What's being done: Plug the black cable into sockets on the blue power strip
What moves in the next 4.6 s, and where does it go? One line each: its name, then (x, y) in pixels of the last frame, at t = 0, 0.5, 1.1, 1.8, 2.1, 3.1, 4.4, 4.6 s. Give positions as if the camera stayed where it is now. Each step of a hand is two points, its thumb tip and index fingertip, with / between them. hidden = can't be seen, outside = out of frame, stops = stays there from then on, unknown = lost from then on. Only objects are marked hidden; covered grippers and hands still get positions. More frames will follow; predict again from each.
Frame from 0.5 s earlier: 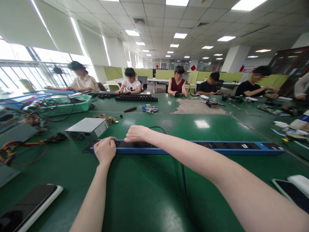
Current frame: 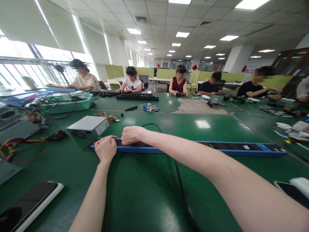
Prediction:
black power cable with plug: (176, 165) (175, 166) (176, 169) (185, 164) (181, 166) (181, 164) (169, 176) (169, 178)
left hand: (113, 139)/(117, 139) (113, 139)/(117, 139) (113, 139)/(117, 139) (113, 139)/(118, 139) (113, 140)/(117, 139) (132, 139)/(132, 140) (157, 142)/(159, 141) (157, 142)/(159, 141)
right hand: (126, 140)/(130, 141) (125, 142)/(129, 144) (125, 141)/(128, 143) (136, 137)/(138, 139) (136, 143)/(139, 145) (135, 142)/(138, 144) (167, 139)/(167, 139) (166, 140)/(167, 140)

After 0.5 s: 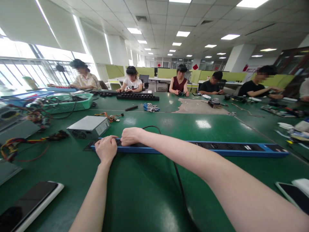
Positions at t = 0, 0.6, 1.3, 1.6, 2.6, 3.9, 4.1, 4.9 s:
black power cable with plug: (176, 166) (176, 169) (186, 164) (181, 166) (182, 164) (170, 177) stops
left hand: (113, 139)/(117, 138) (113, 139)/(117, 139) (113, 139)/(118, 139) (113, 139)/(118, 139) (132, 139)/(132, 140) (158, 142)/(160, 141) stops
right hand: (126, 142)/(129, 144) (125, 141)/(128, 143) (136, 136)/(139, 139) (137, 143)/(139, 145) (135, 141)/(138, 144) (167, 139)/(168, 139) (167, 140)/(167, 140) (162, 140)/(163, 141)

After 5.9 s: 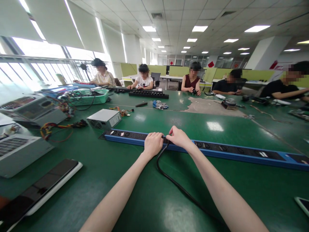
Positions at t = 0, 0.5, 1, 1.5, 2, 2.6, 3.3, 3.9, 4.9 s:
black power cable with plug: (167, 176) (166, 176) (165, 176) (166, 176) (175, 171) (200, 173) (194, 183) (197, 186) (199, 186)
left hand: (162, 138)/(164, 137) (161, 138)/(163, 137) (161, 138)/(163, 137) (161, 138)/(164, 137) (162, 138)/(165, 137) (193, 150)/(192, 153) (205, 163)/(201, 169) (180, 143)/(182, 136) (181, 144)/(183, 135)
right hand: (168, 136)/(171, 134) (168, 137)/(169, 136) (166, 138)/(167, 136) (168, 137)/(168, 135) (175, 127)/(177, 127) (205, 130)/(206, 131) (199, 139)/(199, 139) (194, 140)/(196, 140) (195, 139)/(195, 140)

